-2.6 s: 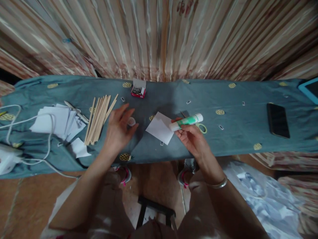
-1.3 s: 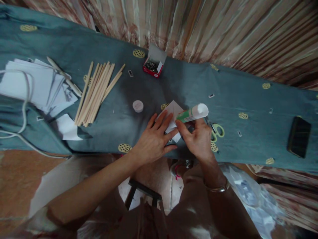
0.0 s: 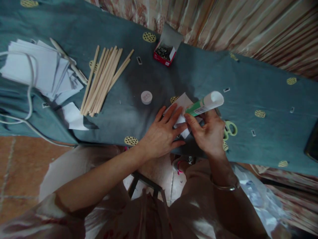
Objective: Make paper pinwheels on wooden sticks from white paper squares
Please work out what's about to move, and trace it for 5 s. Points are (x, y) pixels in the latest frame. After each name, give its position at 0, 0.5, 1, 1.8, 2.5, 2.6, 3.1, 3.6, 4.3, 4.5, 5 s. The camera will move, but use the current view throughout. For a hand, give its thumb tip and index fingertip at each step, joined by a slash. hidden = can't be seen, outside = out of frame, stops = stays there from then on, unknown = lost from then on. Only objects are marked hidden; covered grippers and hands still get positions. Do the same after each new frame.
green and white glue stick: (203, 106) (202, 107) (204, 110) (208, 107) (203, 104) (203, 104) (203, 107) (206, 108) (233, 103) (235, 110) (229, 120)
white glue stick cap: (147, 98) (147, 98) (147, 98) (147, 98) (147, 98) (147, 98) (147, 98) (147, 98) (147, 98) (147, 98) (163, 110)
left hand: (183, 144)/(187, 124) (183, 144)/(186, 125) (182, 144)/(187, 124) (183, 144)/(188, 124) (183, 144)/(187, 125) (183, 144)/(187, 124) (183, 144)/(187, 124) (182, 143)/(189, 124) (184, 142)/(190, 122) (172, 118)/(176, 94) (168, 115)/(164, 105)
right hand: (186, 115)/(191, 111) (185, 117)/(190, 113) (187, 118)/(191, 115) (189, 116)/(194, 110) (186, 114)/(190, 110) (185, 114)/(190, 111) (186, 118)/(190, 114) (188, 118)/(193, 112) (222, 104)/(214, 105) (237, 107)/(221, 110) (239, 115)/(218, 118)

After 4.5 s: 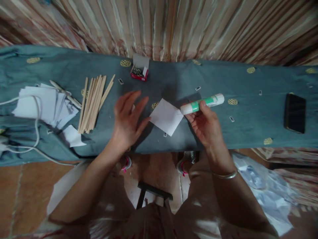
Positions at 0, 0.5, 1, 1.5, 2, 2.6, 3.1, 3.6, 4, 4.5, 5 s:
green and white glue stick: (203, 104) (199, 113) (194, 115) (193, 117) (188, 119) (155, 111) (131, 107) stops
white glue stick cap: (133, 108) (145, 116) (165, 122) (166, 123) (166, 123) (138, 118) (117, 115) stops
white paper square with diagonal cuts: (166, 117) (166, 117) (166, 117) (166, 117) (166, 117) (166, 117) (166, 117) (167, 117) (167, 116) (168, 126) (168, 125)
left hand: (153, 122)/(152, 103) (148, 120)/(145, 113) (171, 128)/(166, 119) (172, 130)/(167, 120) (172, 132)/(165, 120) (150, 121)/(147, 113) (149, 128)/(151, 116) (161, 130)/(165, 126) (163, 132)/(166, 128) (163, 139)/(167, 137) (164, 140)/(168, 136)
right hand: (200, 102)/(192, 107) (201, 108)/(190, 114) (198, 113)/(193, 116) (195, 117)/(191, 119) (186, 120)/(181, 121) (176, 120)/(172, 118) (179, 131)/(171, 124) (178, 131)/(172, 123) (178, 134)/(173, 126) (179, 139)/(173, 135) (172, 136)/(170, 137)

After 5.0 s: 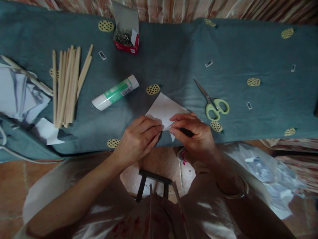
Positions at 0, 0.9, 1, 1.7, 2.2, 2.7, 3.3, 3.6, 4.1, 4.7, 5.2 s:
white paper square with diagonal cuts: (166, 116) (166, 115) (166, 116) (164, 115) (163, 114) (163, 112) (160, 115) (160, 114) (160, 115) (159, 115) (161, 119)
left hand: (161, 134)/(166, 130) (162, 133)/(167, 130) (162, 132)/(167, 129) (162, 131)/(167, 128) (162, 131)/(166, 129) (162, 131)/(165, 128) (153, 123)/(156, 120) (158, 129)/(162, 125) (164, 135)/(168, 125) (161, 134)/(164, 132) (161, 138)/(163, 139)
right hand: (171, 129)/(169, 131) (170, 126)/(169, 128) (170, 126)/(169, 128) (174, 127)/(165, 122) (173, 129)/(162, 122) (174, 129)/(163, 120) (182, 128)/(174, 117) (181, 128)/(173, 119) (181, 127)/(172, 119) (183, 130)/(172, 123) (172, 133)/(168, 130)

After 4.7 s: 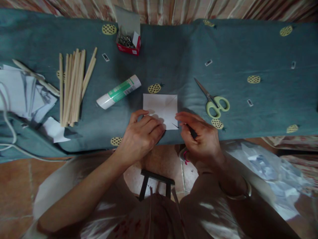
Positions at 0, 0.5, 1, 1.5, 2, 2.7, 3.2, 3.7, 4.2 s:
left hand: (163, 131)/(165, 129) (163, 135)/(165, 136) (164, 135)/(170, 130) (164, 135)/(169, 132) (164, 134)/(169, 132) (164, 134)/(169, 132) (164, 134)/(168, 133) (165, 133)/(166, 131) (160, 128)/(164, 126)
right hand: (185, 127)/(173, 120) (174, 130)/(170, 127) (172, 125)/(169, 127) (171, 125)/(169, 127) (172, 125)/(169, 127) (171, 124)/(167, 125) (171, 126)/(162, 124) (171, 127)/(162, 122) (181, 117)/(175, 106)

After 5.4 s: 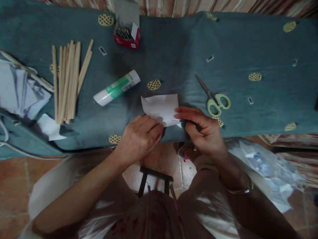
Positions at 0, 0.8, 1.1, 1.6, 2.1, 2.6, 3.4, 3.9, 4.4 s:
white paper square with diagonal cuts: (162, 112) (166, 114) (165, 114) (165, 114) (165, 115) (165, 115) (166, 113) (169, 115) (166, 113)
left hand: (162, 130)/(162, 130) (161, 135)/(164, 133) (163, 136)/(168, 131) (165, 137)/(167, 133) (164, 137)/(167, 133) (165, 137)/(167, 133) (164, 136)/(165, 134) (161, 131)/(165, 128) (168, 135)/(168, 127)
right hand: (187, 124)/(174, 119) (171, 124)/(170, 124) (170, 122)/(168, 125) (168, 122)/(168, 122) (168, 122)/(168, 122) (170, 122)/(164, 120) (168, 128)/(160, 120) (186, 122)/(174, 109) (185, 121)/(176, 110)

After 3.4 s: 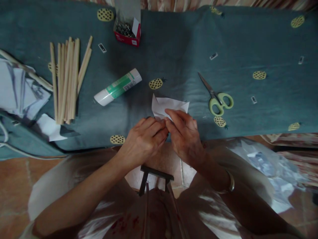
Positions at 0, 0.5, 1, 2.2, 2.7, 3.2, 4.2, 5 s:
white paper square with diagonal cuts: (168, 112) (171, 114) (168, 113) (170, 114) (172, 116) stops
left hand: (166, 136)/(167, 134) (163, 131)/(167, 128) (170, 135)/(170, 127) (166, 134)/(170, 131) (167, 138)/(169, 134) (168, 138)/(173, 132) (167, 136)/(170, 131) (170, 138)/(176, 133)
right hand: (170, 128)/(162, 120) (188, 122)/(176, 108) (188, 121)/(178, 110) (183, 126)/(181, 123) (177, 123)/(176, 123) (187, 120)/(181, 117) (182, 125)/(180, 126) (178, 124)/(177, 124)

